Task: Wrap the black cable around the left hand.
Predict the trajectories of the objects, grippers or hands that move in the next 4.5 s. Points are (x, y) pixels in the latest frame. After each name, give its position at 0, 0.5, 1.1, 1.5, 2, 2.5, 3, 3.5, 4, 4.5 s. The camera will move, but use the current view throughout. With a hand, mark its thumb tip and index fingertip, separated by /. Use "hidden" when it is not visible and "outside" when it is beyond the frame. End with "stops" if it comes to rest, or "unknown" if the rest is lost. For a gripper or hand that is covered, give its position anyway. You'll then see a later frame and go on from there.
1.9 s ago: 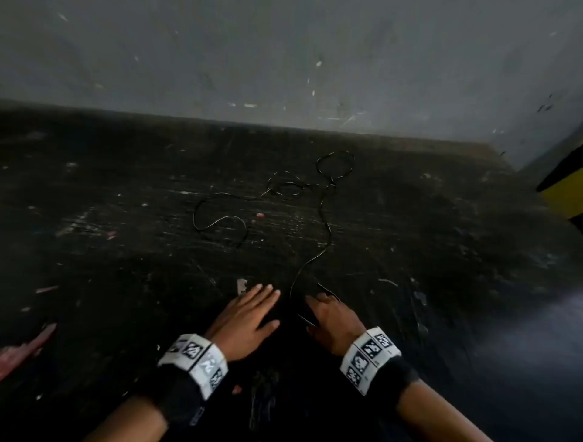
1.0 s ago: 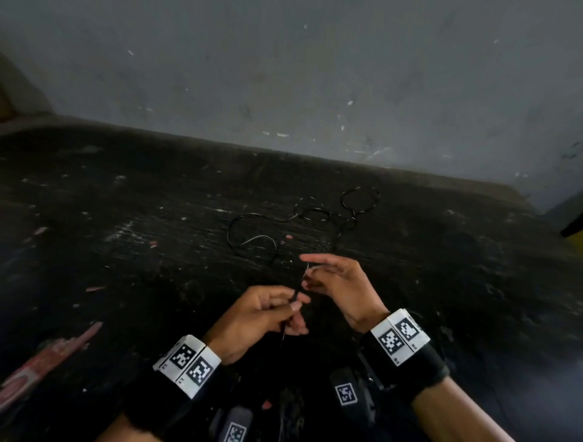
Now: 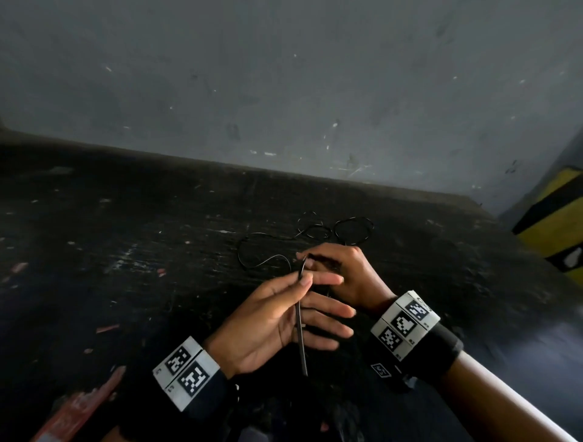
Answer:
black cable: (305, 259) (286, 242) (299, 255) (311, 261) (312, 259) (293, 256) (320, 287) (310, 279) (305, 222) (312, 271)
left hand: (310, 277)/(342, 283) (287, 236)/(303, 212) (268, 243)/(276, 224) (299, 269)/(315, 252) (316, 258)/(342, 237) (298, 190)/(297, 175) (324, 265)/(339, 247) (323, 240)/(362, 230) (309, 156)/(317, 142) (335, 238)/(345, 219)
right hand: (307, 261)/(301, 256) (302, 290)/(297, 288) (311, 305)/(303, 301) (323, 233)/(330, 228) (329, 223)/(340, 226) (290, 309)/(290, 311) (340, 275)/(349, 273) (343, 222)/(364, 230) (310, 287)/(302, 283) (366, 259)/(383, 258)

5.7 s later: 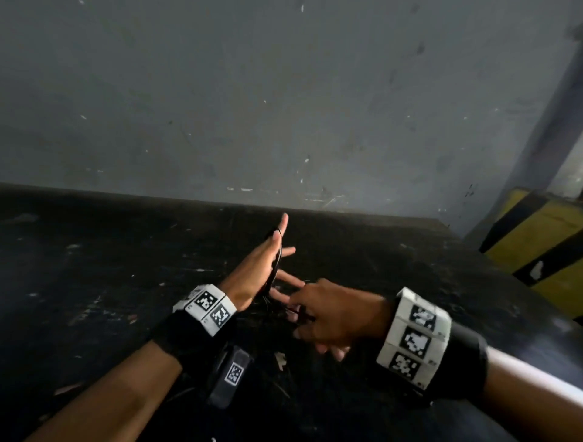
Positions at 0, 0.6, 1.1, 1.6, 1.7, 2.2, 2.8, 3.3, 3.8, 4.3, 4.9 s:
black cable: (276, 266) (298, 318) (305, 267) (291, 239) (287, 244) (314, 294) (311, 306) (303, 287) (291, 286) (299, 295) (321, 281)
left hand: (283, 228)/(290, 212) (318, 287)/(338, 279) (314, 224)/(346, 212) (285, 194)/(287, 179) (284, 200)/(283, 185) (326, 261)/(328, 255) (328, 269)/(335, 258) (329, 249)/(360, 255) (312, 249)/(318, 243) (328, 254)/(360, 254) (356, 246)/(383, 254)
right hand: (296, 328)/(292, 326) (342, 244)/(367, 236) (328, 265)/(326, 272) (287, 312)/(275, 298) (290, 322)/(281, 306) (342, 291)/(342, 284) (341, 268)/(352, 260) (354, 235)/(365, 231) (333, 232)/(340, 248) (336, 232)/(351, 252) (352, 194)/(369, 214)

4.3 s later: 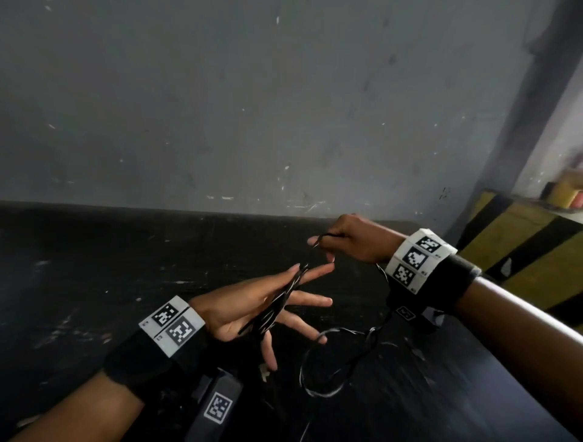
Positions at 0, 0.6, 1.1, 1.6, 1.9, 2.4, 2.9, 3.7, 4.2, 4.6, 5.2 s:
black cable: (277, 305) (298, 290) (270, 206) (276, 239) (277, 237) (266, 274) (280, 313) (258, 192) (235, 212) (246, 228) (237, 231)
left hand: (303, 264)/(335, 261) (330, 255)/(356, 260) (260, 161)/(277, 149) (281, 208)/(280, 184) (295, 237)/(296, 209) (278, 253)/(284, 234) (301, 269)/(331, 265) (246, 151)/(264, 141) (212, 179)/(209, 174) (238, 190)/(233, 175) (231, 194)/(226, 176)
right hand: (312, 240)/(328, 260) (327, 203)/(344, 222) (293, 294)/(289, 285) (299, 305)/(286, 294) (317, 325)/(292, 306) (337, 243)/(330, 252) (346, 221)/(369, 223) (322, 243)/(289, 267) (298, 298)/(322, 316) (320, 253)/(334, 257) (308, 286)/(323, 289)

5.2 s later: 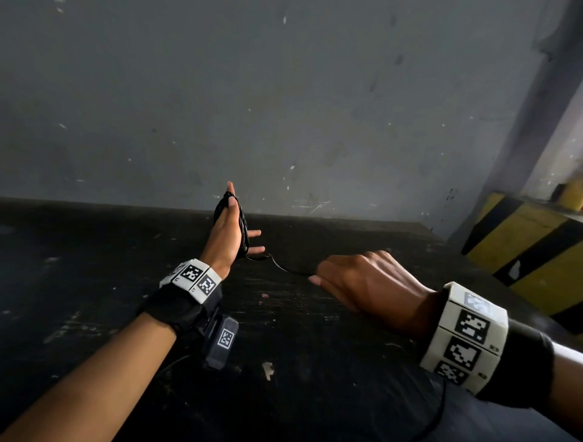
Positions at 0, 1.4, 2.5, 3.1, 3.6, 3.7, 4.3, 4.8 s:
black cable: (243, 230) (274, 298) (281, 260) (269, 316) (273, 278) (269, 252) (259, 263) (264, 315)
left hand: (238, 193)/(233, 176) (299, 254)/(331, 254) (285, 230)/(288, 213) (289, 285)/(302, 268) (277, 237)/(307, 224) (267, 211)/(294, 199) (261, 232)/(264, 208) (275, 282)/(293, 337)
right hand: (313, 285)/(328, 288) (329, 223)/(340, 224) (299, 303)/(301, 303) (337, 245)/(346, 246) (307, 259)/(311, 269) (297, 273)/(290, 274) (261, 327)/(249, 308) (292, 274)/(289, 279)

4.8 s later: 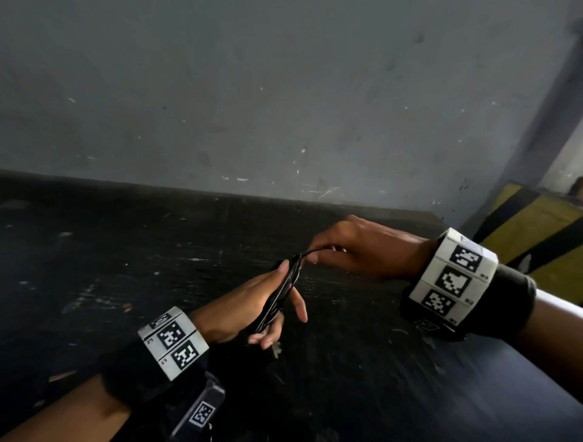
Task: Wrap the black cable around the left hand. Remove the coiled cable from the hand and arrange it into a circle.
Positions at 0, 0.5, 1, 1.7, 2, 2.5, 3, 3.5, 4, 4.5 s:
black cable: (280, 293) (268, 282) (262, 271) (261, 276) (260, 276) (257, 298) (216, 353) (192, 417) (191, 424) (177, 435)
left hand: (291, 261)/(307, 316) (274, 248)/(321, 267) (252, 225)/(301, 227) (257, 228)/(296, 253) (249, 228)/(267, 267) (240, 259)/(251, 286) (194, 309)/(212, 327) (190, 346)/(188, 367) (191, 350)/(183, 385) (174, 363)/(165, 394)
right hand: (309, 254)/(305, 259) (308, 250)/(292, 253) (301, 236)/(273, 270) (296, 226)/(259, 265) (287, 229)/(270, 259) (266, 263)/(272, 289) (222, 328)/(230, 336) (185, 373)/(195, 367) (194, 383)/(202, 392) (174, 402)/(184, 408)

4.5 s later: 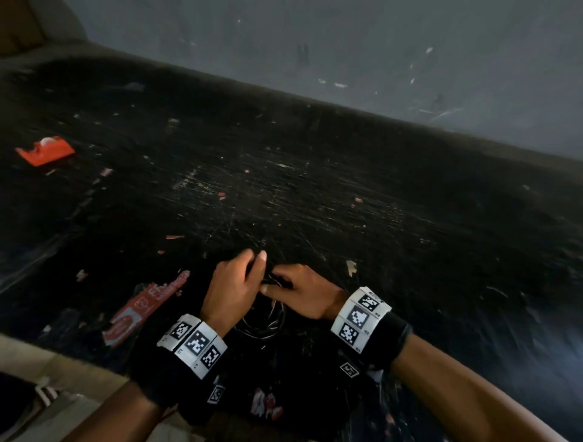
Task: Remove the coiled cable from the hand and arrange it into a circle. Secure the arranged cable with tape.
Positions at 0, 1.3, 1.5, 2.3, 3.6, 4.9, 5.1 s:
black cable: (262, 310) (295, 332) (341, 324) (414, 319) (427, 315) (416, 283) (414, 284)
left hand: (264, 252)/(256, 276) (320, 279)/(312, 288) (368, 272)/(356, 287) (435, 270)/(424, 286) (446, 269)/(441, 287) (415, 228)/(409, 223) (417, 227)/(410, 229)
right hand: (262, 284)/(268, 291) (321, 288)/(318, 288) (371, 282)/(367, 280) (448, 278)/(446, 281) (462, 248)/(468, 227) (426, 286)/(426, 275) (426, 276)/(427, 270)

